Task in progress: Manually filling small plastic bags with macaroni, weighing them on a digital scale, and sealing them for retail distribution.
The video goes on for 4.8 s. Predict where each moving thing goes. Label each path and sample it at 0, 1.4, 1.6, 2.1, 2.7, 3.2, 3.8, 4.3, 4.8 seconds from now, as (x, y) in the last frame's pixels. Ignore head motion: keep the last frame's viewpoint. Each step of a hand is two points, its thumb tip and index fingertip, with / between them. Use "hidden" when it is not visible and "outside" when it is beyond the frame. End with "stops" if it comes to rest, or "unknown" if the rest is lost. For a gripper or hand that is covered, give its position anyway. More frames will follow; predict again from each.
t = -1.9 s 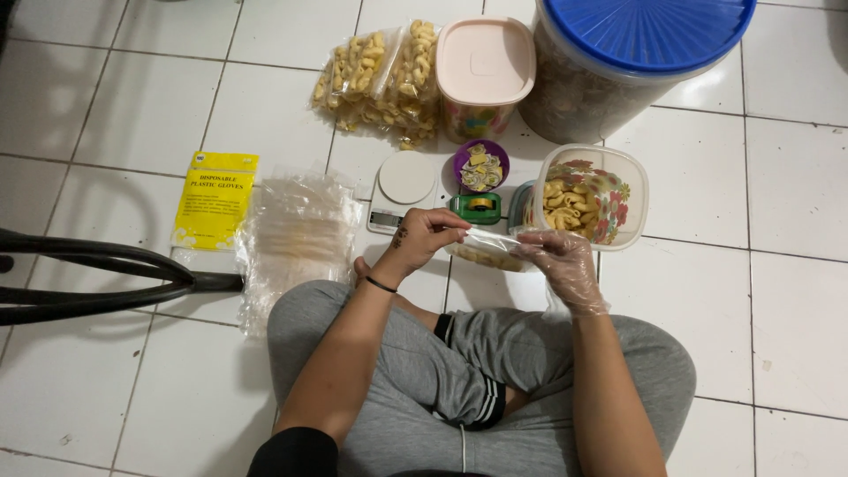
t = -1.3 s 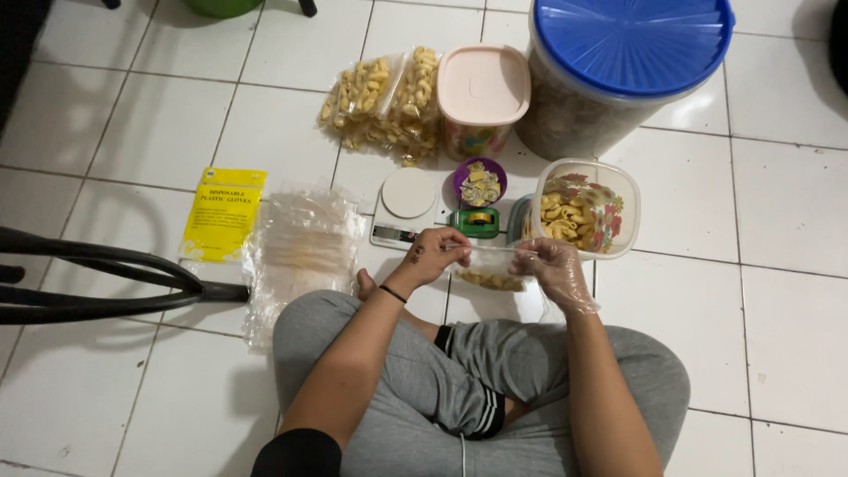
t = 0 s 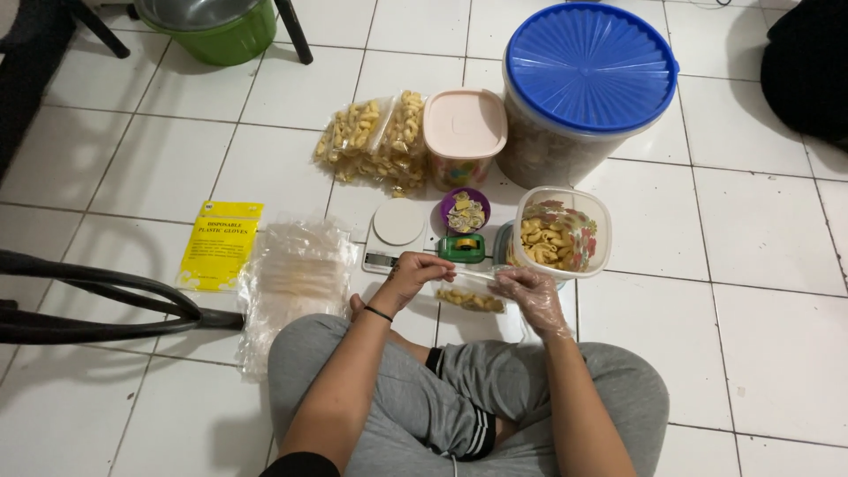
small clear bag of macaroni with label: (473, 293) (466, 286) (467, 285) (467, 298) (464, 295) (447, 290) (438, 295) stops
left hand: (444, 271)/(452, 265) (443, 268)/(449, 258) (445, 273)/(448, 262) (451, 282)/(455, 279) (450, 278)/(453, 269) (434, 280)/(429, 277) (443, 250)/(443, 242) (444, 243)/(444, 252) (444, 253)/(434, 261)
right hand: (497, 282)/(498, 274) (500, 281)/(498, 270) (495, 281)/(497, 265) (486, 292)/(486, 292) (492, 293)/(483, 281) (463, 277)/(464, 265) (458, 271)/(458, 269) (456, 272)/(458, 273) (449, 272)/(456, 252)

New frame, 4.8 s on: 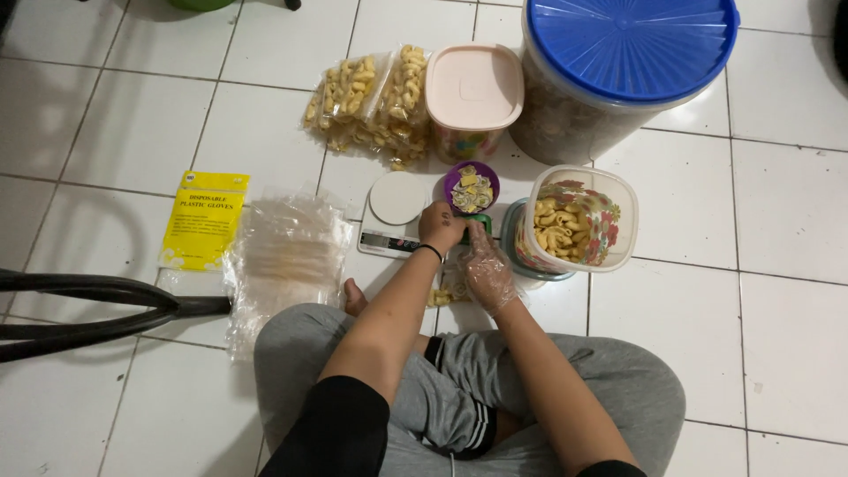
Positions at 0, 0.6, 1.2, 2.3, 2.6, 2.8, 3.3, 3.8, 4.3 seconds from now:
small clear bag of macaroni with label: (448, 293) (448, 293) (448, 293) (448, 293) (452, 269) (470, 268) (475, 266) (481, 271) (486, 280)
left hand: (457, 228)/(446, 237) (461, 210)/(456, 212) (441, 223)/(445, 227) (438, 199)/(444, 193) (444, 218)/(428, 181) (455, 240)/(428, 197) (469, 247)/(440, 204) (474, 238)/(435, 208) (479, 259)/(484, 252)
right hand: (462, 251)/(471, 230) (462, 261)/(459, 255) (470, 270)/(467, 258) (472, 274)/(471, 261) (471, 267)/(471, 259) (478, 252)/(479, 245) (492, 254)/(490, 245) (496, 255)/(490, 247) (492, 262)/(488, 255)

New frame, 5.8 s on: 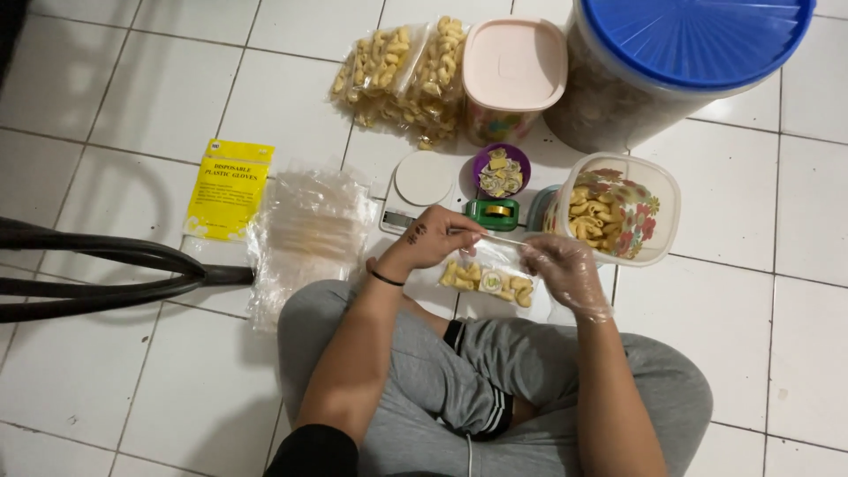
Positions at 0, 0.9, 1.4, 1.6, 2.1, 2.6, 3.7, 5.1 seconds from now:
small clear bag of macaroni with label: (488, 273) (486, 261) (489, 252) (491, 255) (477, 274) (441, 232) (405, 49) (414, 47)
left hand: (476, 237)/(486, 238) (468, 235)/(477, 224) (469, 238)/(480, 226) (473, 238)/(481, 220) (479, 260)/(478, 260) (422, 205)/(427, 215) (413, 90)/(412, 66) (298, 258)/(275, 232)
right hand: (524, 252)/(521, 245) (526, 250)/(524, 246) (522, 249)/(525, 240) (519, 248)/(522, 238) (478, 270)/(480, 265) (481, 253)/(487, 252) (477, 254)/(484, 259) (342, 249)/(340, 241)

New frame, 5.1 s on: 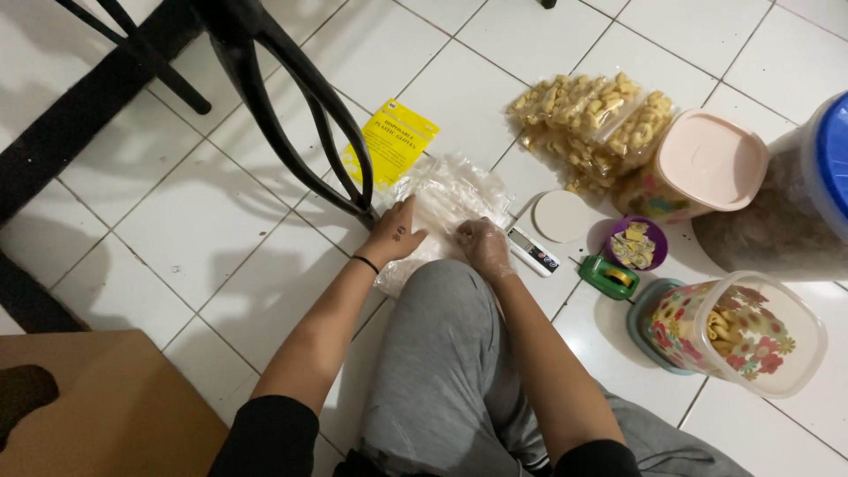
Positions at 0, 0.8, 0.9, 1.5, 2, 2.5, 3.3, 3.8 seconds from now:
small clear plastic bag: (444, 219) (636, 284) (628, 295) (602, 293) (599, 309) (599, 294) (632, 338) (635, 335)
left hand: (424, 230)/(412, 197) (612, 241)/(625, 221) (621, 252)/(632, 247) (594, 252)/(593, 239) (589, 276)/(589, 280) (585, 248)/(588, 248) (635, 329)/(621, 333) (651, 337)/(620, 333)
right hand: (457, 239)/(457, 231) (637, 318)/(667, 285) (647, 327)/(701, 288) (618, 332)/(617, 328) (614, 345)/(617, 348) (638, 329)/(638, 322) (645, 315)/(642, 330) (642, 319)/(638, 326)

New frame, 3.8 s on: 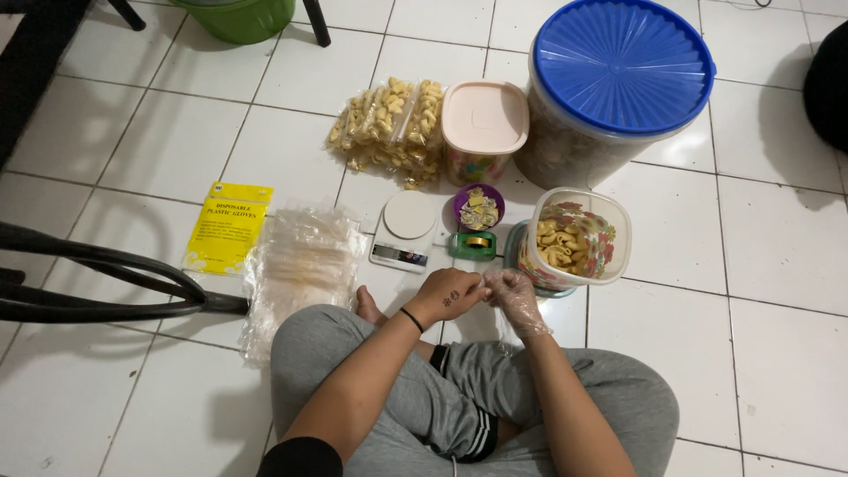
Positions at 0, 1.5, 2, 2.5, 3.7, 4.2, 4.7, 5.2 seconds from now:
small clear plastic bag: (482, 291) (475, 261) (477, 254) (475, 239) (468, 278) (466, 276) (472, 265) (462, 254)
left hand: (485, 288)/(463, 297) (471, 268)/(464, 283) (487, 274)/(474, 284) (500, 303)/(483, 308) (467, 250)/(469, 258) (458, 248)/(464, 259) (434, 231)/(447, 242) (429, 225)/(439, 236)
right hand: (488, 275)/(489, 282) (482, 282)/(475, 277) (491, 281)/(484, 275) (485, 281)/(498, 247) (466, 286)/(460, 265) (463, 291)/(461, 263) (501, 302)/(492, 283) (541, 254)/(546, 214)

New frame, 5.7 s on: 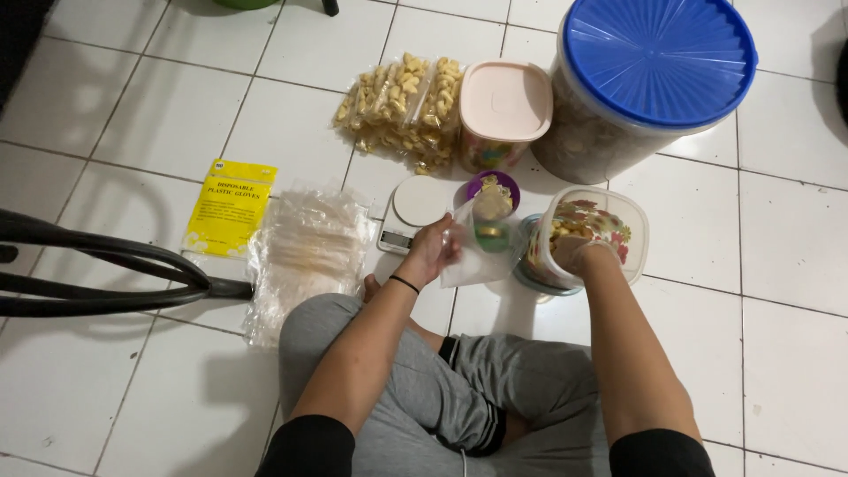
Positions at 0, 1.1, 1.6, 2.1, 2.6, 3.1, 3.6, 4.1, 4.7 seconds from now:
handful of yellow macaroni: hidden (563, 242) (608, 203) (540, 191) (521, 190) (501, 207) (482, 218) (473, 229) (470, 255)
left hand: (447, 213)/(455, 225) (445, 213)/(454, 226) (447, 215)/(456, 228) (447, 217)/(458, 231) (457, 213)/(458, 230) (457, 210)/(457, 229) (457, 210)/(462, 227) (455, 207)/(469, 225) (456, 212)/(472, 232)
right hand: (549, 264)/(557, 256) (538, 259)/(547, 261) (588, 207)/(589, 197) (522, 196)/(526, 167) (488, 213)/(494, 171) (487, 228)/(483, 173) (494, 235)/(492, 185) (496, 235)/(489, 189) (483, 232)/(470, 206)

